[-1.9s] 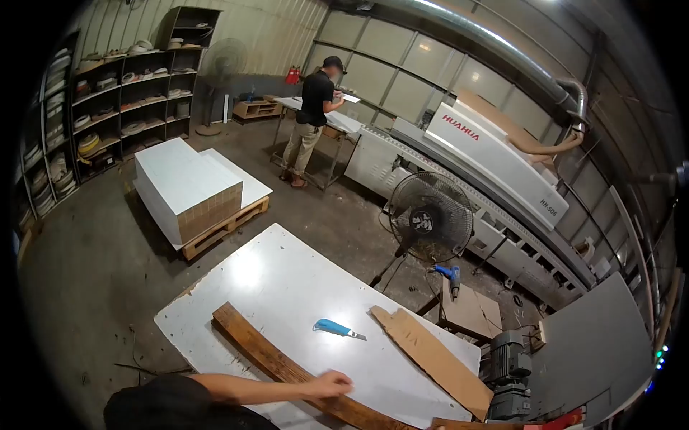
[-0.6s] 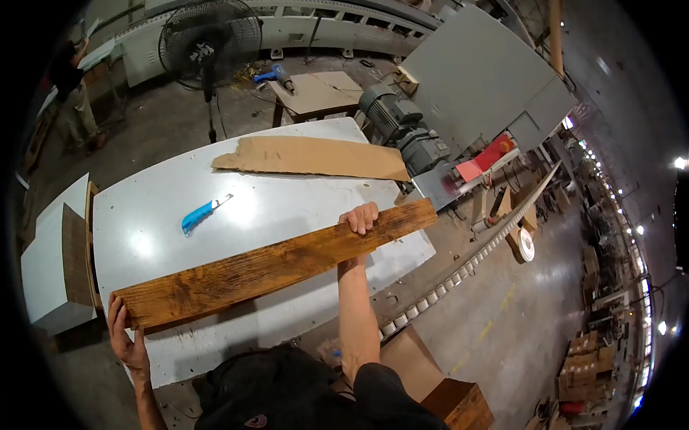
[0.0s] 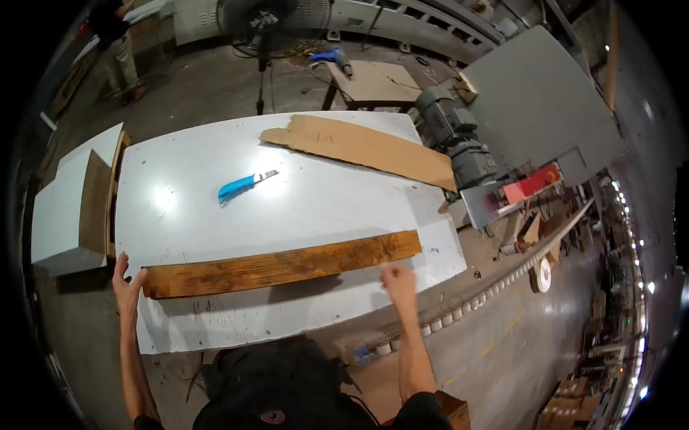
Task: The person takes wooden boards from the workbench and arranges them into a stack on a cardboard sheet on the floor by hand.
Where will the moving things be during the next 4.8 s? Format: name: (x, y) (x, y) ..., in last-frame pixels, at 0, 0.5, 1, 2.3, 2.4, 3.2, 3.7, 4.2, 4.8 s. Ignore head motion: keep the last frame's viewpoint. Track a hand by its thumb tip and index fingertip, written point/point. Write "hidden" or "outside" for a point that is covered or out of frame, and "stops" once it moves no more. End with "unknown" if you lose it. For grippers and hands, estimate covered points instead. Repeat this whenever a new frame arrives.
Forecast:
long brown wooden board: (285, 267) (256, 273) (178, 298) (189, 382) (187, 391) outside (425, 414) (401, 406) hidden
left hand: (143, 271)/(125, 254) (150, 283)/(147, 276) (91, 306)/(99, 294) (78, 282)/(81, 240) (71, 286)/(78, 240) (464, 429)/(490, 402) (485, 401)/(489, 393) (448, 393)/(447, 389) (443, 391)/(442, 388)
right hand: (384, 264)/(386, 270) (398, 241)/(398, 241) (304, 269)/(314, 267) (320, 408)/(301, 395) outside/(309, 423) outside outside outside outside

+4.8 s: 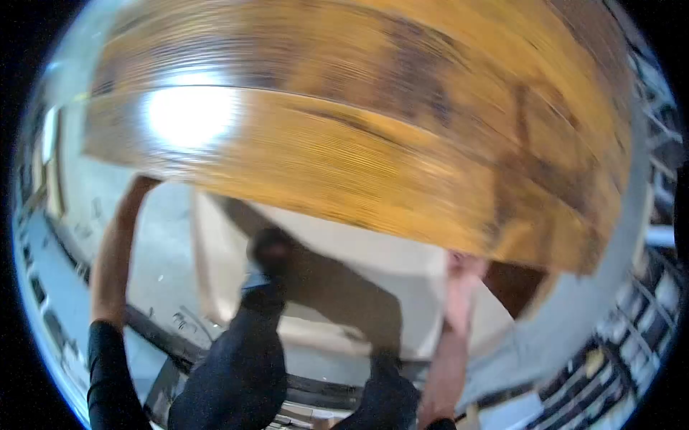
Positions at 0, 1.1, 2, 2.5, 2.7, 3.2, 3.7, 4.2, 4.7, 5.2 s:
left hand: (176, 161)/(181, 148) (81, 108)/(103, 108) (112, 366)/(106, 334) unknown
right hand: (488, 253)/(475, 240) (481, 277)/(466, 260) outside outside unknown

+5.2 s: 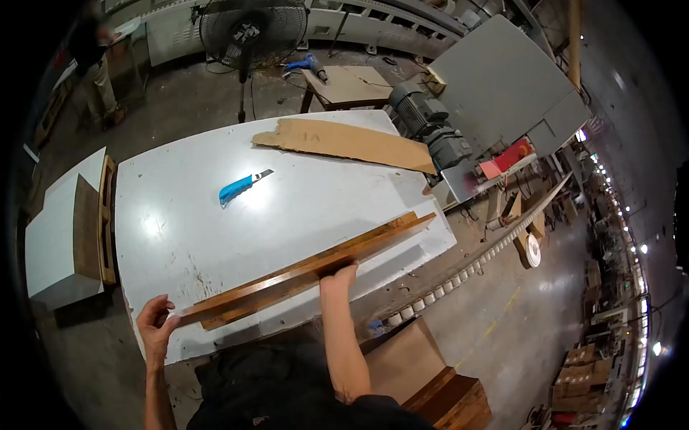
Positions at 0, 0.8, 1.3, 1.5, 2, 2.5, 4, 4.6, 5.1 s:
long brown wooden board: (307, 276) (309, 276) (302, 276) (300, 276) (293, 276) (304, 270) hidden hidden hidden
long brown wooden board: hidden hidden hidden hidden (465, 177) (465, 177) (375, 262) (313, 270) (353, 263)
left hand: (176, 320)/(167, 301) (212, 322)/(195, 309) unknown
right hand: (355, 256)/(343, 246) (413, 249)/(420, 223) unknown

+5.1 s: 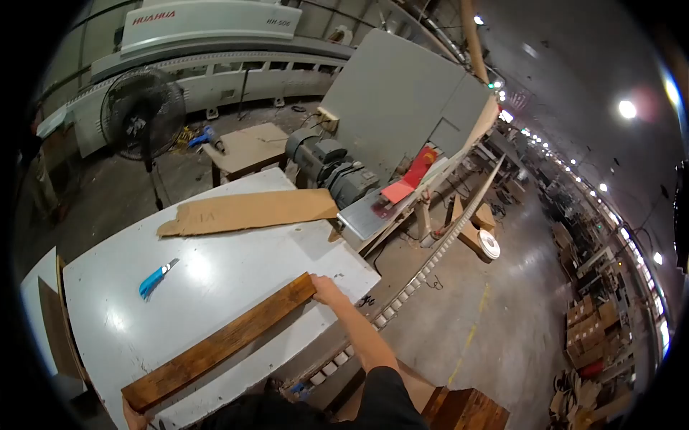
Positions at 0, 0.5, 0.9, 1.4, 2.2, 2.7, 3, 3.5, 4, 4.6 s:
long brown wooden board: (226, 342) (233, 344) (225, 342) (173, 363) (173, 363) (173, 363) (173, 363) (173, 363) hidden hidden
long brown wooden board: hidden hidden (368, 203) (368, 203) (319, 236) (281, 294) (269, 299) (237, 318) (205, 348) (220, 342)
left hand: (144, 403)/(132, 390) (144, 407)/(135, 401) (136, 397)/(127, 402) (124, 411)/(124, 418) (201, 336)/(198, 331) (227, 355)/(226, 344) (219, 394)/(212, 375) (180, 403)/(170, 387) (120, 396)/(118, 392) (130, 395)/(133, 401)
right hand: (311, 292)/(311, 280) (308, 293)/(316, 290) (300, 283)/(309, 284) (344, 243)/(338, 250) (303, 256)/(305, 253) (307, 271)/(302, 272) (299, 274)/(287, 272) (273, 280)/(260, 282) (218, 350)/(217, 359) (307, 268)/(313, 265)

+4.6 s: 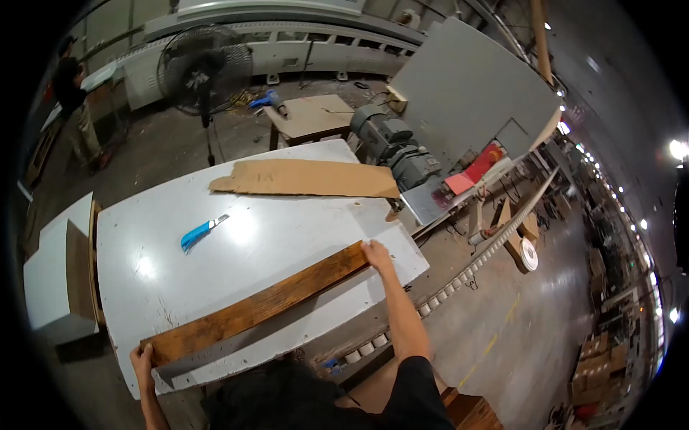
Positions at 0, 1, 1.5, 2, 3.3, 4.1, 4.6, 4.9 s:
long brown wooden board: (262, 305) (264, 305) (266, 304) (266, 304) (266, 304) (241, 318) (167, 333) (171, 336)
left hand: (148, 346)/(150, 353) (139, 343)/(141, 349) (131, 352)/(126, 352) (129, 348)/(122, 345) (132, 339)/(130, 341) (137, 356)/(134, 357) (89, 360)/(84, 343) (89, 352)/(84, 335)
right hand: (363, 244)/(368, 241) (369, 249)/(367, 255) (411, 237)/(403, 239) (402, 241)/(397, 244) (381, 250)/(377, 256) (332, 266)/(338, 269) (254, 303)/(266, 286) (270, 302)/(268, 281)

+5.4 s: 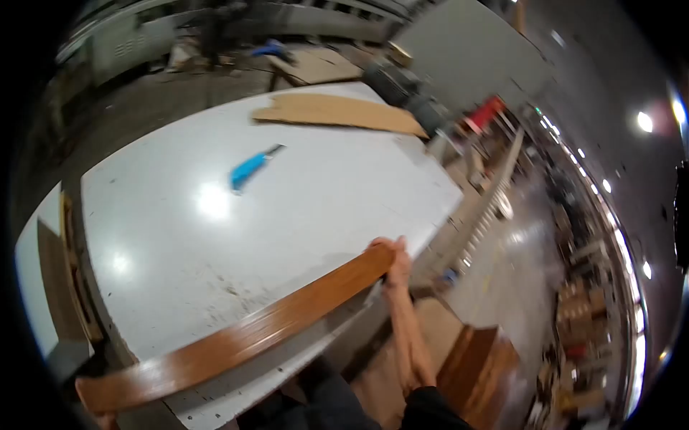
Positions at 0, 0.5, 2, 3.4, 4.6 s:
long brown wooden board: (253, 334) outside (498, 353) hidden (489, 359)
left hand: (106, 405)/(79, 375) (98, 407)/(67, 273) (512, 315)/(506, 310) (480, 325)/(479, 323) (480, 329)/(478, 325)
right hand: (407, 240)/(376, 244) (468, 412)/(446, 412) (450, 400)/(439, 404) (442, 410)/(438, 413) (452, 393)/(448, 392)

